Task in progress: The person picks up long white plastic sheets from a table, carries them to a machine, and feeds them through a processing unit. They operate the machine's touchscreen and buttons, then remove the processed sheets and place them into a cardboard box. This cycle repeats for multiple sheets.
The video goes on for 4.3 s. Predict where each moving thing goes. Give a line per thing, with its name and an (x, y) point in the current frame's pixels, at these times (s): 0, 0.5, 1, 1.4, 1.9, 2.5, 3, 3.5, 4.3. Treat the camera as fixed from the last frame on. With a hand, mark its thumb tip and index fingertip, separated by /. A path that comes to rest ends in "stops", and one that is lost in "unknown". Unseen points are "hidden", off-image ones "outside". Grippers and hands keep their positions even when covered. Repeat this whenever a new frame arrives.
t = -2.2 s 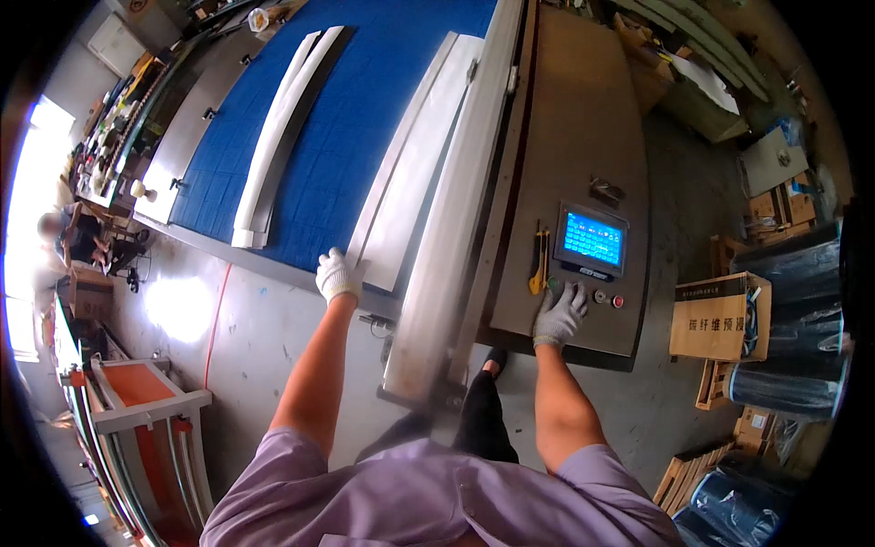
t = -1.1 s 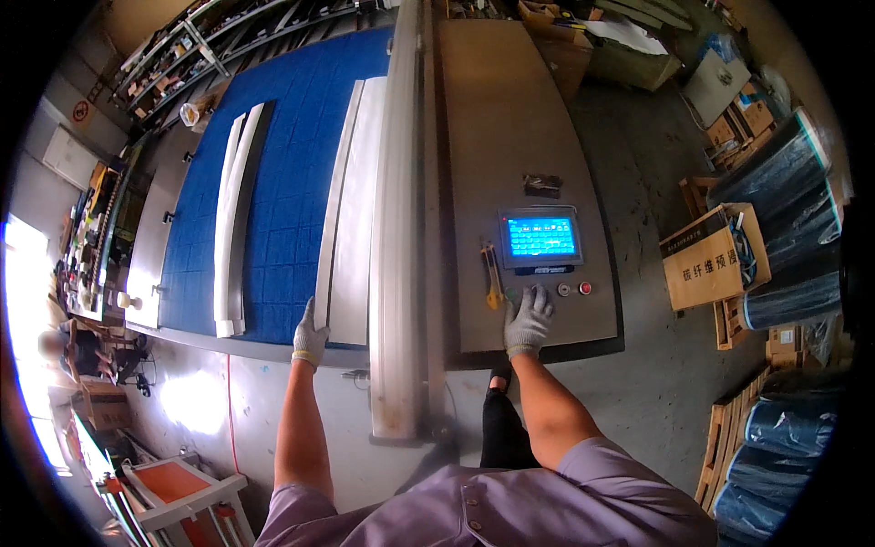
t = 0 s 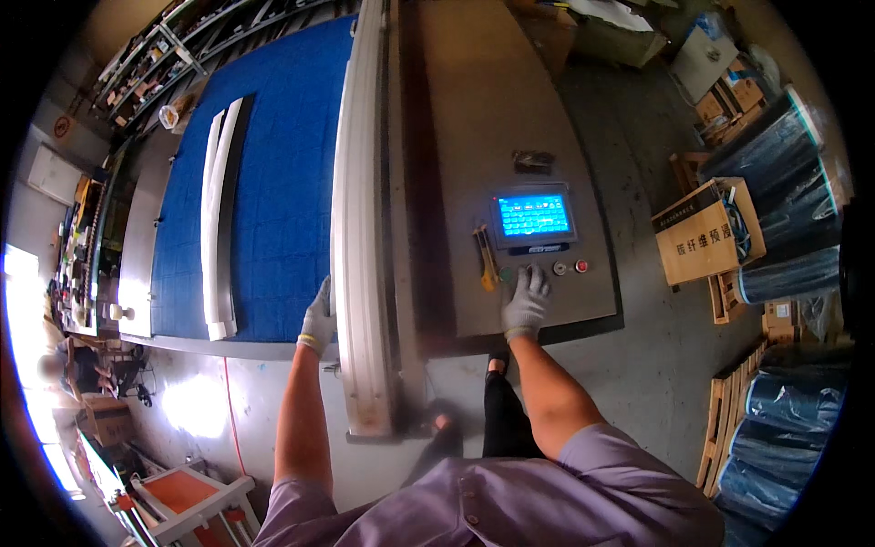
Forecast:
left hand: (347, 311)/(333, 280) (321, 316)/(324, 300) (425, 394)/(426, 368) (424, 348)/(417, 348) (429, 326)/(416, 329) (438, 325)/(426, 331) (426, 323)/(425, 319) (416, 344)/(422, 334) (427, 326)/(425, 320)
right hand: (509, 286)/(525, 271) (505, 282)/(522, 266) (509, 278)/(525, 264) (437, 316)/(424, 286) (417, 308)/(395, 287) (417, 318)/(397, 296) (423, 316)/(402, 291) (425, 331)/(402, 311) (426, 326)/(402, 307)

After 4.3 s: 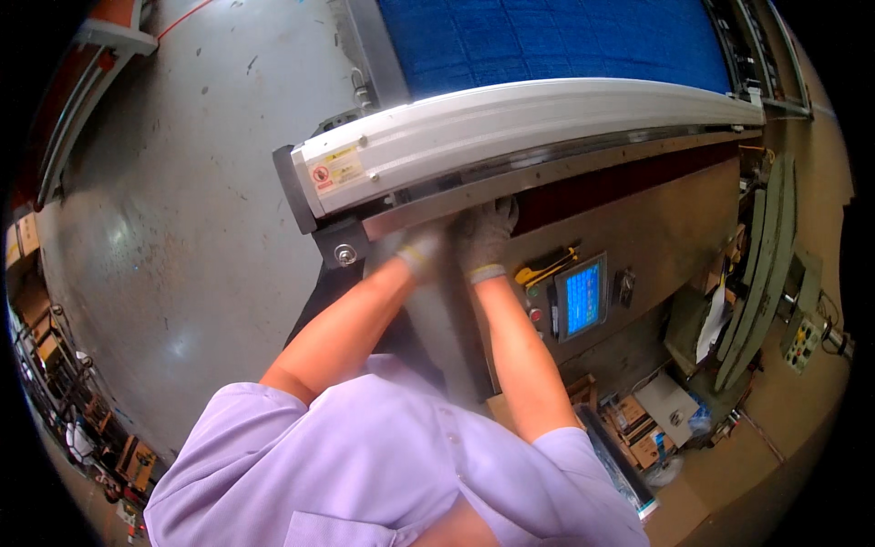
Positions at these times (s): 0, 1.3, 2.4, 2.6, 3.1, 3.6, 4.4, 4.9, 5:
wide white sheet with black backing: hidden hidden hidden hidden hidden hidden (522, 167) (585, 160) (594, 156)
left hand: (454, 209)/(455, 199) (422, 217)/(416, 205) (428, 216)/(426, 200) (424, 211)/(418, 193) (424, 194)/(433, 187) (426, 203)/(429, 218) (434, 193)/(430, 192) (414, 209)/(409, 215) (422, 195)/(416, 198)
right hand: (459, 211)/(477, 177) (471, 199)/(489, 174) (439, 214)/(452, 187) (431, 220)/(446, 185) (436, 211)/(447, 179) (434, 222)/(448, 190) (481, 201)/(474, 203) (479, 190)/(474, 191) (487, 182)/(479, 182)

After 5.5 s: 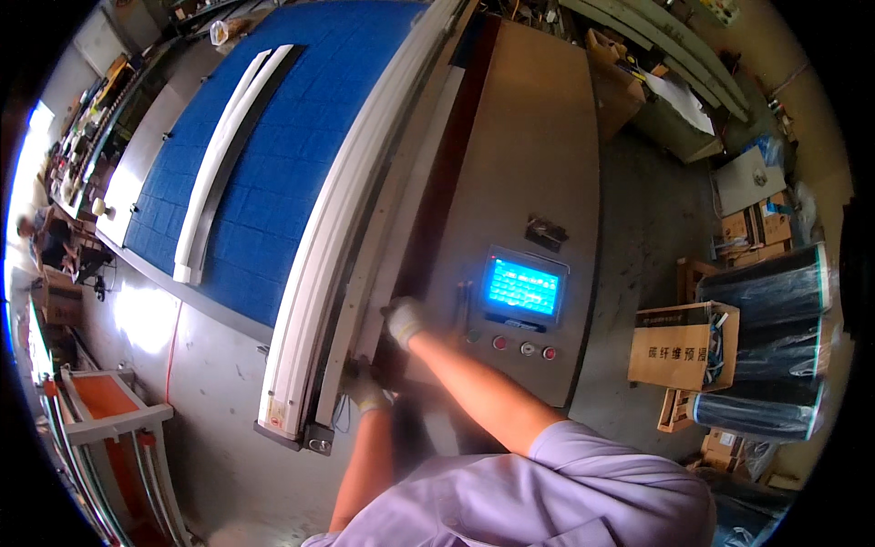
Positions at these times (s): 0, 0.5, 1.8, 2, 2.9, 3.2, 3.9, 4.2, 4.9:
wide white sheet with black backing: (413, 202) (417, 204) (398, 271) (399, 262) (425, 199) (422, 198) (416, 199) (420, 196) (417, 212)
left hand: (364, 358)/(351, 356) (366, 351)/(355, 347) (372, 350)/(357, 349) (370, 350)/(360, 350) (368, 353)/(355, 345) (369, 370)/(361, 349) (375, 363)/(367, 357) (372, 362)/(362, 351) (397, 396)/(398, 394)
right hand: (380, 309)/(389, 312) (386, 305)/(394, 305) (404, 298)/(401, 287) (402, 292)/(402, 270) (392, 300)/(406, 268) (388, 303)/(402, 270) (388, 304)/(402, 271) (390, 303)/(404, 270) (391, 316)/(396, 297)

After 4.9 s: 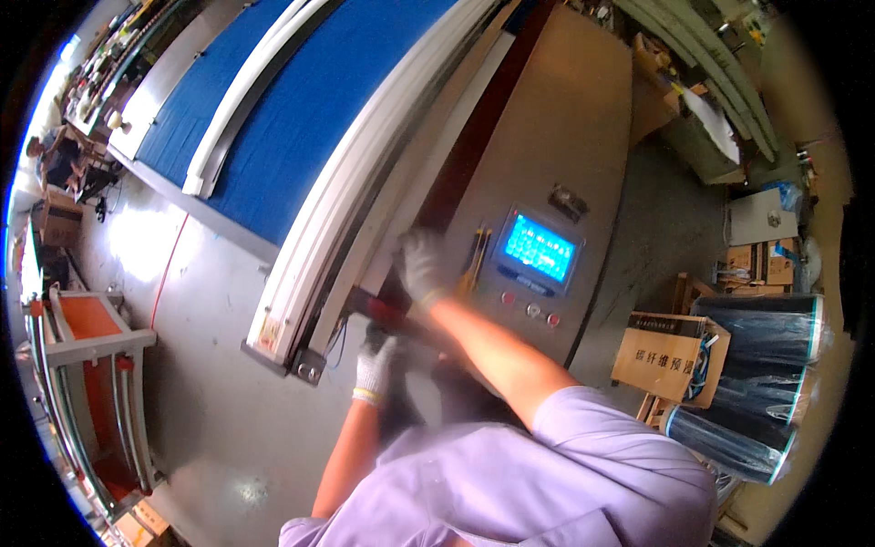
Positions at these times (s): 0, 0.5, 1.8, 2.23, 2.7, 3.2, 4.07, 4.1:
wide white sheet with black backing: (439, 155) (408, 195) (400, 236) (402, 233) (406, 221) (435, 161) stops
left hand: (391, 338)/(392, 337) (183, 268)/(191, 294) (263, 218)/(259, 196) (263, 218)/(259, 195) (262, 220)/(257, 197) stops
right hand: (397, 254)/(405, 236) (438, 342)/(445, 351) (392, 280)/(387, 267) (405, 282)/(389, 268) (396, 292)/(390, 269) (381, 288)/(392, 265) stops

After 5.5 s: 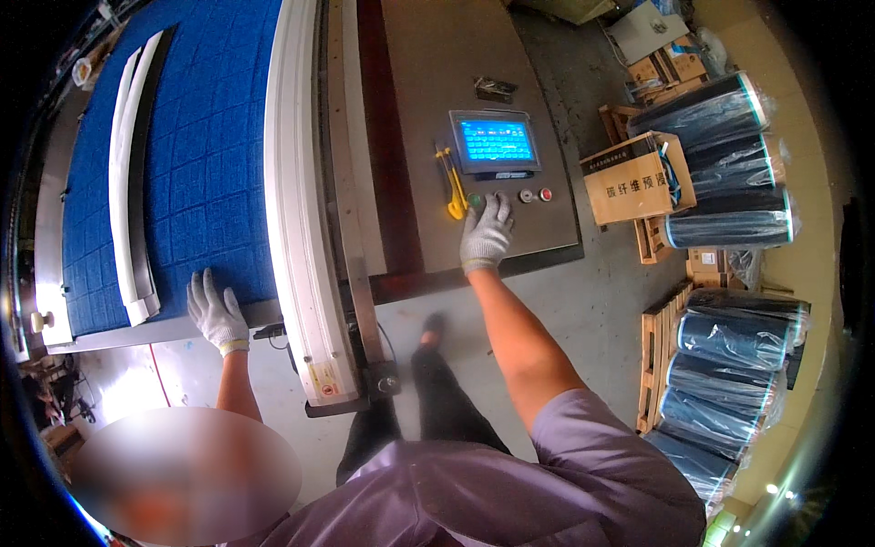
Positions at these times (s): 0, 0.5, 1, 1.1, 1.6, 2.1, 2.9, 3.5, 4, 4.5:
wide white sheet with black backing: (358, 123) (358, 123) (358, 123) (358, 123) (358, 123) (358, 123) (341, 138) (392, 76) (609, 9) (522, 55)
right hand: (475, 208)/(492, 196) (475, 209)/(492, 194) (478, 210)/(494, 195) (477, 210)/(493, 194) (479, 208)/(492, 194) (473, 206)/(488, 188) (486, 241)/(482, 208) (420, 135)/(409, 110) unknown

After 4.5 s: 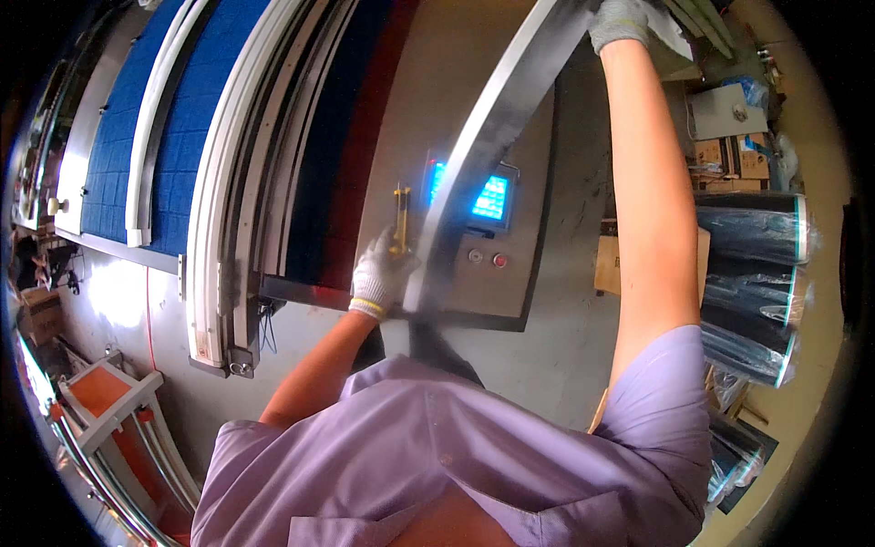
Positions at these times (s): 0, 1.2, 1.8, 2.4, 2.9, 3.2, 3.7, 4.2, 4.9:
wide white sheet with black backing: (499, 103) (460, 64) (460, 64) (460, 64) (460, 64) (460, 64) hidden hidden hidden
narrow white offcut strip: (301, 130) (301, 130) (280, 139) (393, 254) (461, 301) (579, 317) (650, 298) (724, 258) (654, 256)
left hand: (415, 262)/(390, 226) (400, 157)/(384, 152) (278, 248)/(272, 265) (439, 391)/(436, 378) (423, 423)/(415, 421) (461, 406)/(448, 397) (670, 332)/(669, 318) (723, 311)/(719, 310) (632, 318)/(623, 314)
right hand: outside (518, 287)/(512, 289) (478, 285)/(479, 275) (428, 265)/(427, 256) (513, 335)/(514, 338) (635, 373)/(620, 380) (669, 339)/(657, 342) (704, 321)/(698, 322) (650, 298)/(648, 297)

